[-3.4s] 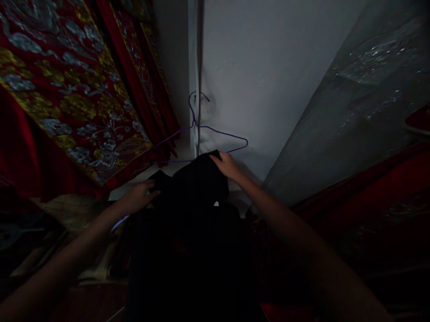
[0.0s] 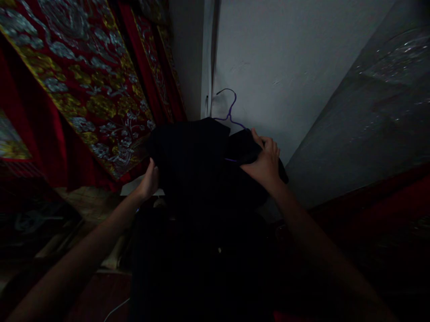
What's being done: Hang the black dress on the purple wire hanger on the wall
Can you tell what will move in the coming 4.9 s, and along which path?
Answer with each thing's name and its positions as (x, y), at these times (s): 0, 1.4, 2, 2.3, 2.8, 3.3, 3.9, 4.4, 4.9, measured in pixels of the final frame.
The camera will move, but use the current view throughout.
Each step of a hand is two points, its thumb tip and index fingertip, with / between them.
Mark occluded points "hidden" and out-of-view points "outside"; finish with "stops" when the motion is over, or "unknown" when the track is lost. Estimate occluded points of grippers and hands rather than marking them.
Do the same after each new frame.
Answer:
black dress: (212, 201) (201, 211) (207, 209) (210, 210) (204, 211) (197, 228) (204, 253) (212, 215) (205, 219)
purple wire hanger: (229, 120) (215, 128) stops
left hand: (156, 155)/(176, 158) (181, 204)/(159, 195) (211, 213)/(211, 216) (207, 176)/(206, 160) (173, 129)/(173, 131) (160, 190)/(165, 191) (205, 191)/(206, 189) unknown
right hand: (239, 160)/(251, 130) (217, 206)/(214, 212) (221, 150)/(220, 155) (218, 149)/(215, 158) (211, 180)/(211, 186) (206, 209)/(206, 217) (206, 208)/(199, 202) (207, 179)/(203, 185) (212, 160)/(207, 151)

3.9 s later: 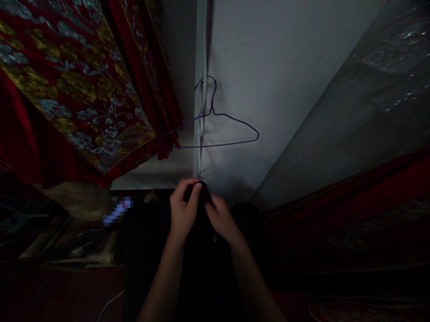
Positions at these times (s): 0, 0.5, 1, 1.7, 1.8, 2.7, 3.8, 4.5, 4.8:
black dress: (200, 246) (208, 208) (200, 212) (215, 216) (214, 218) (201, 219) (215, 203) (200, 204) (209, 191)
purple wire hanger: (212, 115) (212, 115) (212, 115) (212, 115) (212, 115) (212, 115) (212, 115) (212, 115) (228, 90)
right hand: (201, 201)/(194, 196) (202, 172)/(198, 177) (207, 152)/(201, 143) (221, 164)/(219, 164) (220, 165)/(214, 164) (231, 162)/(226, 163) unknown

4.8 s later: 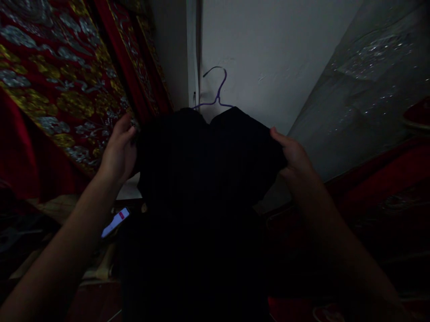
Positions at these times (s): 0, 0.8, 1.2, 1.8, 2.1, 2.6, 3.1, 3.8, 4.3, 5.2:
black dress: (205, 197) (195, 255) (199, 221) (210, 203) (207, 206) (200, 206) (199, 206) (205, 199) (202, 207) (205, 201)
purple wire hanger: (218, 101) (163, 194) (162, 140) (194, 124) stops
left hand: (136, 130)/(135, 116) (167, 199)/(158, 213) (164, 141)/(160, 147) (188, 184)/(195, 175) (196, 207)/(197, 202) (204, 215)/(206, 222) (204, 217)/(207, 217) (202, 151)/(191, 143) (202, 156)/(190, 156) (200, 179)/(191, 168)
right hand: (267, 127)/(253, 135) (220, 180)/(217, 173) (231, 142)/(225, 144) (267, 133)/(270, 131) (256, 147)/(257, 146) (209, 219)/(209, 212) (201, 221)/(202, 218) (205, 220)/(208, 224) (211, 170)/(210, 153) (222, 127)/(224, 132)

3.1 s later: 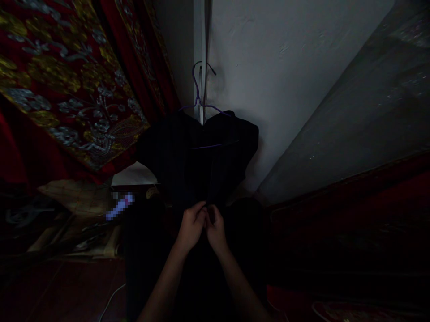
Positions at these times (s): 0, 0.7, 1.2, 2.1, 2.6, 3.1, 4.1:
black dress: (202, 197) (209, 191) (205, 201) (208, 194) (224, 206) (202, 219) (206, 247)
left hand: (207, 209)/(210, 208) (207, 137)/(195, 128) (207, 143)/(193, 143) (204, 169)/(194, 156) (202, 139)/(198, 140) unknown
right hand: (203, 212)/(205, 209) (208, 211)/(211, 215) (216, 160)/(216, 140) (234, 106)/(236, 113) (338, 177)/(320, 175) (253, 185)/(248, 177) (219, 218)/(219, 214)

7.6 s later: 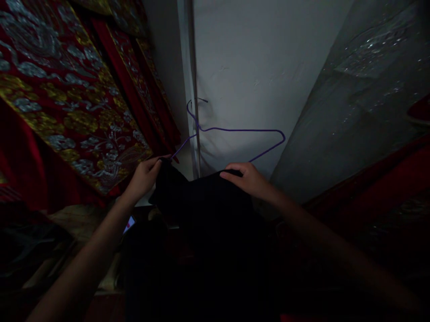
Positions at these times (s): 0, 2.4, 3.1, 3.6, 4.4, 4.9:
black dress: (212, 233) (209, 220) (209, 213) (204, 214) (181, 241) (210, 250)
purple wire hanger: (200, 130) (200, 130) (200, 130) (200, 130) (171, 179) (220, 201)
left hand: (165, 160)/(170, 157) (159, 151)/(160, 154) (174, 142)/(173, 149) (162, 151)/(163, 158) (186, 169)/(192, 174) (214, 207)/(220, 174)

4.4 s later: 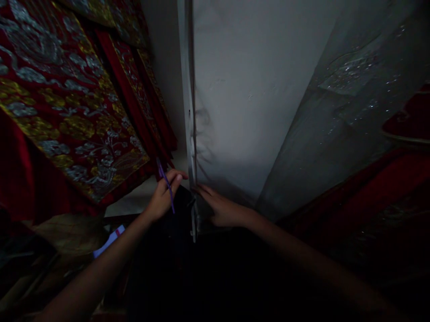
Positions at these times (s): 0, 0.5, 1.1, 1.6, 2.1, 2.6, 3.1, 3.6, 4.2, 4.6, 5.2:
black dress: (178, 250) (208, 260) (193, 204) (187, 198) (183, 217) (186, 200) (185, 217) (180, 218) (185, 218) (186, 221) (199, 221)
purple wire hanger: (169, 186) (218, 208) (217, 123) (204, 110) (190, 135) (198, 117) (197, 132) (198, 136) stops
left hand: (184, 175)/(189, 180) (213, 214)/(218, 181) (154, 214)/(172, 210) (167, 218)/(166, 214) (163, 228)/(157, 223) (167, 224)/(168, 219) (168, 240)/(169, 238) (182, 252)/(178, 248) (191, 265)/(188, 257) (171, 248)/(154, 240) (195, 243)/(198, 238)
right hand: (205, 221)/(191, 192) (206, 194)/(199, 182) (229, 167)/(239, 139) (221, 160)/(230, 127) (219, 176)/(218, 143) (223, 157)/(226, 128) (228, 178)/(225, 144) (192, 216)/(188, 223) (198, 220)/(195, 221) (206, 229)/(208, 241) (200, 240)/(196, 249)

